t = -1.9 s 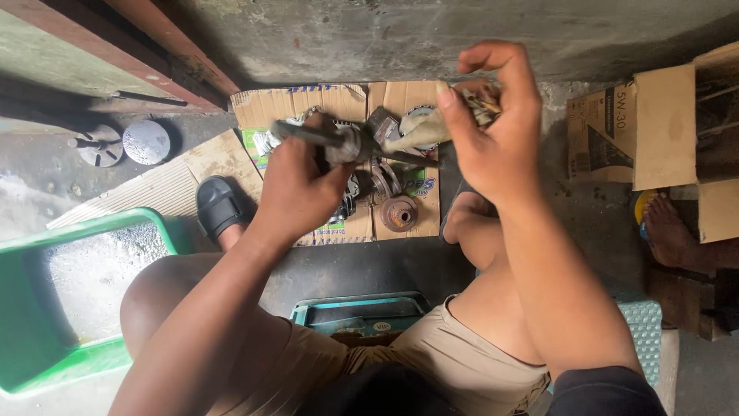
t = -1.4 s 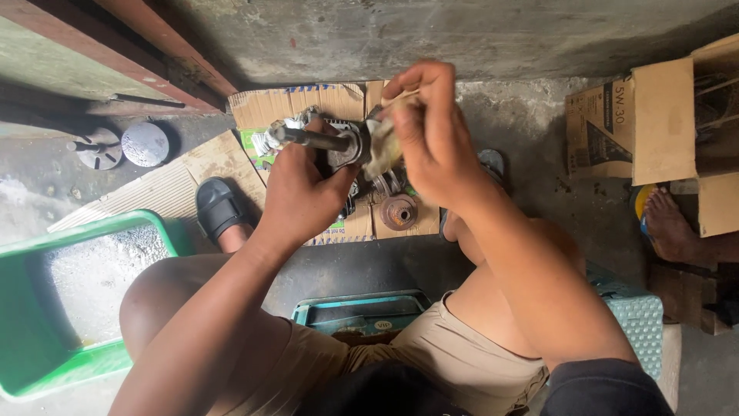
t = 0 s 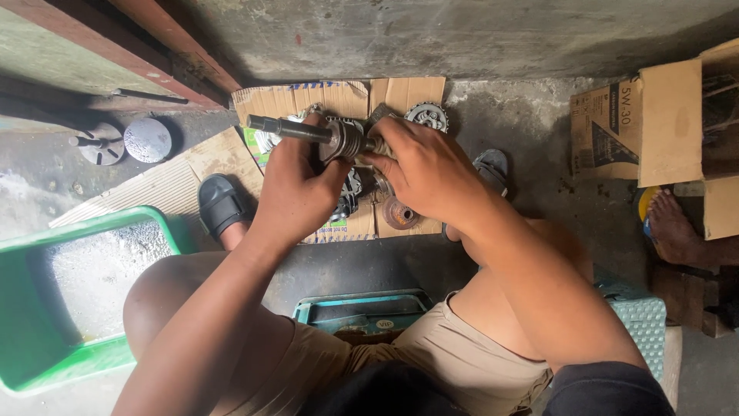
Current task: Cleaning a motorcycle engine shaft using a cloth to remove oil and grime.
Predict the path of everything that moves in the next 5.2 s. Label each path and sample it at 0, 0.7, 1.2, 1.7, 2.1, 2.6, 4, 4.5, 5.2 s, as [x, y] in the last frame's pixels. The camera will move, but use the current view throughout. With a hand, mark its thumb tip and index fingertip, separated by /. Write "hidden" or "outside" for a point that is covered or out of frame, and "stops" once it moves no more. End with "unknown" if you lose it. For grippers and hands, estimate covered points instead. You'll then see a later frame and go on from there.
metal engine shaft with coil spring and lever: [344, 139] [344, 142] [354, 145] [303, 119] [293, 108] [318, 126] [352, 148] [287, 112] [273, 97]
small stained beige cloth: [379, 150] hidden hidden [390, 148] [402, 130] [387, 143] [365, 154] [384, 135] [419, 112]
left hand: [338, 161]/[344, 147] [318, 126]/[342, 146] [334, 121]/[346, 143] [245, 82]/[266, 152] [231, 74]/[278, 144] [265, 96]/[320, 134] [314, 127]/[347, 165] [220, 98]/[279, 131] [197, 80]/[239, 77]
right hand: [374, 151]/[373, 144] [367, 152]/[358, 152] [368, 159]/[362, 151] [395, 151]/[392, 125] [405, 140]/[396, 112] [383, 149]/[378, 134] [367, 165]/[362, 151] [387, 133]/[376, 115] [428, 117]/[421, 85]

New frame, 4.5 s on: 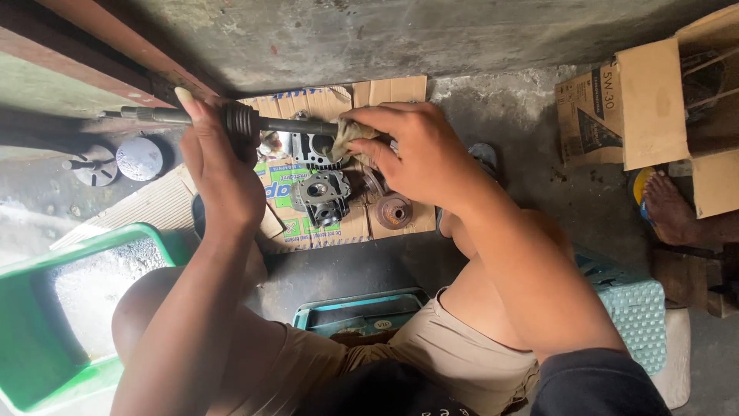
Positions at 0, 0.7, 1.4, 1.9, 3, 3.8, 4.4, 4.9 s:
metal engine shaft with coil spring and lever: [254, 121] [239, 108] [231, 102] [244, 113] [239, 108] [281, 126] [304, 136] [302, 148]
small stained beige cloth: [350, 136] [382, 111] [382, 90] [383, 108] [380, 108] [354, 133] [348, 142] [358, 142]
left hand: [184, 114]/[250, 141] [159, 98]/[205, 92] [148, 93]/[215, 116] [233, 122]/[154, 104] [160, 102]/[152, 74] [223, 104]/[258, 157] [257, 122]/[293, 162] [313, 134]/[336, 159]
right hand: [352, 135]/[340, 118] [391, 116]/[381, 85] [402, 109]/[380, 82] [394, 100]/[398, 113] [398, 89]/[385, 110] [357, 153]/[352, 120] [347, 157]/[338, 133] [373, 167]/[331, 114]

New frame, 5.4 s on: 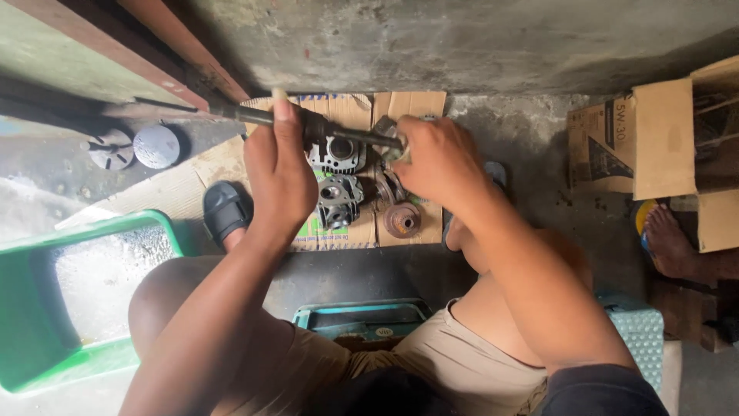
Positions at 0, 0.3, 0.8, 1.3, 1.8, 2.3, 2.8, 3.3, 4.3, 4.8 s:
metal engine shaft with coil spring and lever: [323, 128] [335, 136] [370, 163] [305, 129] [324, 143] [358, 147] [331, 138] [364, 150] [318, 123] [311, 116]
left hand: [268, 108]/[305, 149] [291, 121]/[326, 151] [362, 147]/[359, 162] [252, 105]/[302, 145] [274, 134]/[317, 156] [327, 122]/[359, 150] [285, 124]/[320, 156] [343, 132]/[355, 151] [274, 110]/[318, 142] [361, 141]/[365, 165]
right hand: [396, 165]/[402, 149] [407, 154]/[411, 145] [375, 200]/[375, 178] [412, 160]/[408, 155] [406, 171]/[403, 158] [386, 178]/[384, 166] [403, 158]/[408, 140] [380, 169]/[381, 159] [399, 154]/[403, 140] [384, 178]/[386, 166]

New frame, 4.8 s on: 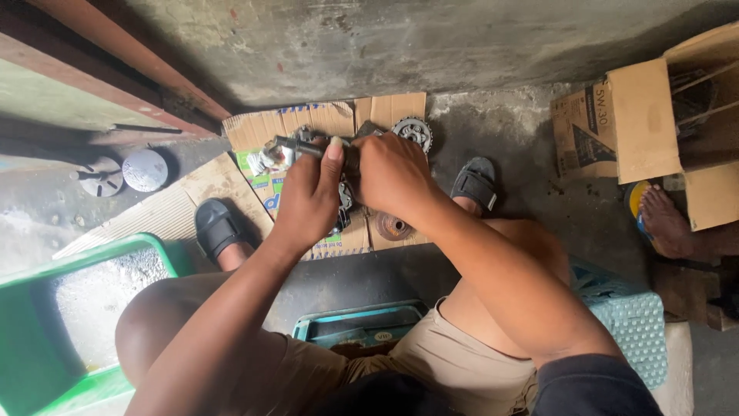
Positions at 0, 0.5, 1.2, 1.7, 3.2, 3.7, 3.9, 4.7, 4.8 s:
metal engine shaft with coil spring and lever: [281, 124] [270, 116] [241, 99] [305, 129] [333, 189] [337, 158] [332, 159] [330, 146] [329, 146]
small stained beige cloth: [374, 141] [374, 141] [440, 94] [353, 101] [357, 206] [355, 149] [353, 150] [329, 129] [325, 127]
left hand: [333, 145]/[341, 168] [219, 106]/[277, 141] [167, 92]/[242, 116] [323, 140]/[295, 130] [347, 206]/[349, 188] [352, 159]/[349, 148] [334, 160]/[337, 151] [340, 148]/[334, 137] [343, 150]/[337, 142]
right hand: [362, 180]/[363, 168] [377, 154]/[379, 139] [429, 107]/[438, 105] [358, 127]/[348, 91] [340, 215]/[335, 205] [333, 152]/[340, 131] [328, 152]/[333, 134] [339, 143]/[334, 129] [333, 142]/[331, 128]

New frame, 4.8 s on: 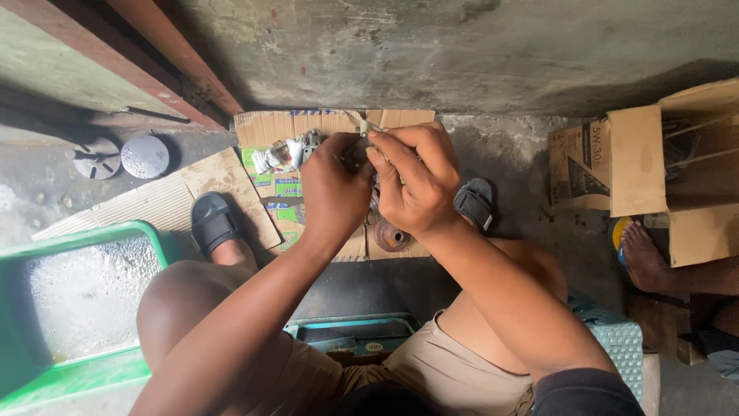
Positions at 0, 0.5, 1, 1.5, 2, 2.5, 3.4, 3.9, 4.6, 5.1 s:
metal engine shaft with coil spring and lever: [354, 154] [341, 139] [341, 123] [310, 100] [321, 114] [322, 124] [326, 114] [323, 106] [315, 111] [318, 120]
small stained beige cloth: [366, 135] [352, 133] [371, 139] [458, 86] [370, 114] [389, 124] [385, 132] [372, 107] [364, 121] [369, 130]
left hand: [368, 159]/[362, 151] [360, 147]/[327, 135] [337, 117]/[362, 125] [328, 103]/[328, 89] [350, 117]/[339, 97] [359, 137]/[348, 119] [361, 134]/[347, 111] [350, 118]/[342, 114] [341, 120]/[333, 115] [353, 132]/[342, 119]
right hand: [373, 150]/[371, 137] [368, 144]/[363, 131] [385, 153]/[384, 141] [448, 97]/[470, 75] [375, 131]/[368, 111] [400, 111]/[399, 111] [389, 142]/[383, 128] [377, 135]/[369, 131] [370, 152]/[368, 122] [371, 145]/[369, 124]

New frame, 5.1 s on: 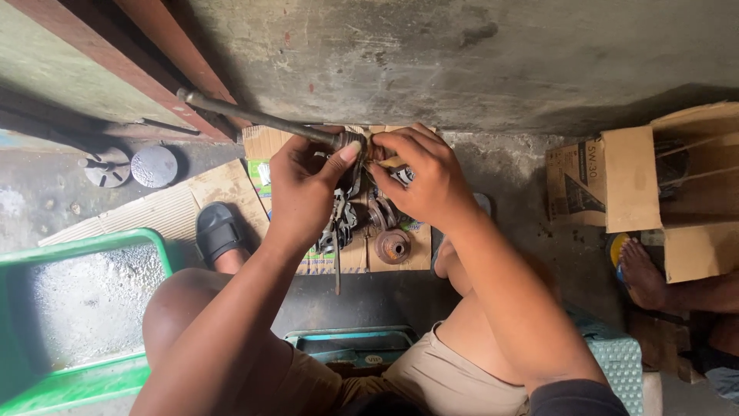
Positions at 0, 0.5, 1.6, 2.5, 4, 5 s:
metal engine shaft with coil spring and lever: [323, 136] [306, 123] [332, 139] [328, 130] [369, 141] [412, 128]
small stained beige cloth: [372, 147] [403, 121] [397, 134] [388, 137] [383, 155] [400, 123]
left hand: [357, 148]/[346, 136] [314, 130]/[313, 116] [353, 138]/[355, 138] [354, 139]/[343, 128] [359, 180]/[355, 115] [399, 176]/[372, 127]
right hand: [373, 161]/[372, 142] [427, 136]/[422, 159] [373, 139]/[384, 138] [385, 142]/[388, 129] [370, 157]/[373, 165] [408, 115]/[419, 144]

